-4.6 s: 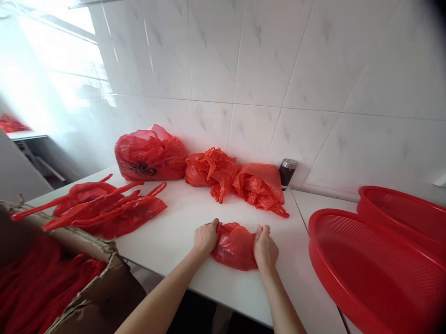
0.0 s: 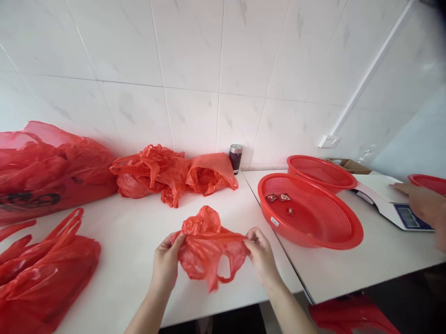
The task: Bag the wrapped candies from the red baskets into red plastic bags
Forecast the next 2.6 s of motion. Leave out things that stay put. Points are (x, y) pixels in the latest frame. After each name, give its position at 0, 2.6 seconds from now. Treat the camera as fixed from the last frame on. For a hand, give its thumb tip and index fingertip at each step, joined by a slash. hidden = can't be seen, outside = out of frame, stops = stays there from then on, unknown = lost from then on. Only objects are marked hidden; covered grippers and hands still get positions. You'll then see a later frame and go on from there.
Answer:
red plastic bag: (208, 247) (242, 264)
bunch of wrapped candies: (279, 198) (277, 213)
left hand: (188, 233)/(188, 237) (203, 250)/(206, 237)
right hand: (243, 241)/(250, 243) (282, 230)/(270, 208)

